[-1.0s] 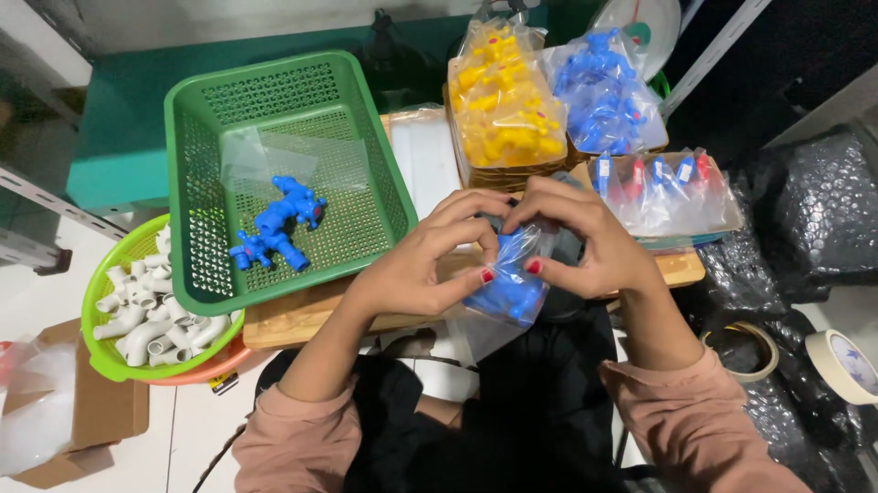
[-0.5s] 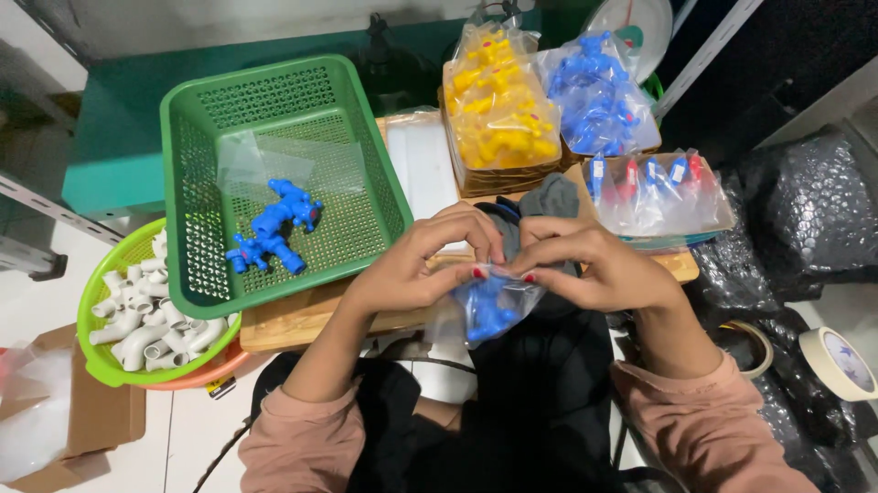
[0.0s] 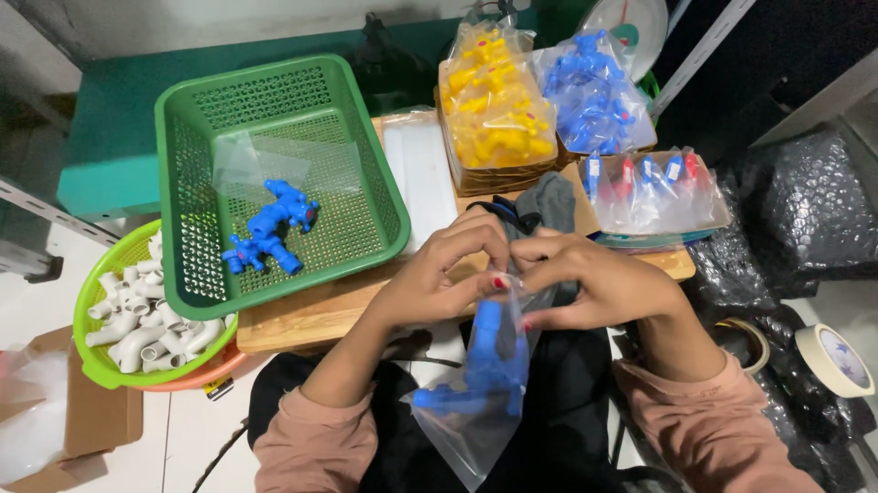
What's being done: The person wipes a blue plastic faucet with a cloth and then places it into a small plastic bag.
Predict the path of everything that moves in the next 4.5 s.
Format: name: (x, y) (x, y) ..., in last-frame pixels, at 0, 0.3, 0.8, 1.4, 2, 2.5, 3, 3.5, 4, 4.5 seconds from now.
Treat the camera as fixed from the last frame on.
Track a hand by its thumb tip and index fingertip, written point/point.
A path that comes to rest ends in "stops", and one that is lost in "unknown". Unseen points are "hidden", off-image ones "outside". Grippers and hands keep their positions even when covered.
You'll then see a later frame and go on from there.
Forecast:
blue plastic faucet: (480, 373) (488, 378) (502, 291) (484, 290) (481, 301) (469, 299) (478, 248) (485, 248) (482, 264) (482, 267)
small clear plastic bag: (476, 383) (486, 385) (503, 294) (506, 276) (522, 286) (507, 278) (490, 233) (491, 269) stops
left hand: (513, 282)/(505, 275) (515, 260)/(509, 257) (523, 335)/(517, 227) (498, 320)/(505, 268) (500, 335)/(490, 283) (498, 335)/(473, 282) (471, 247)/(465, 231) (483, 283)/(491, 274) (478, 314)/(482, 313) (473, 286)/(467, 271)
right hand: (515, 325)/(516, 315) (515, 317)/(512, 313) (518, 270)/(524, 272) (525, 266)/(533, 271) (518, 250)/(504, 251) (505, 232)/(494, 229) (481, 263)/(498, 207) (498, 296)/(494, 291) (514, 298)/(501, 299) (519, 276)/(520, 286)

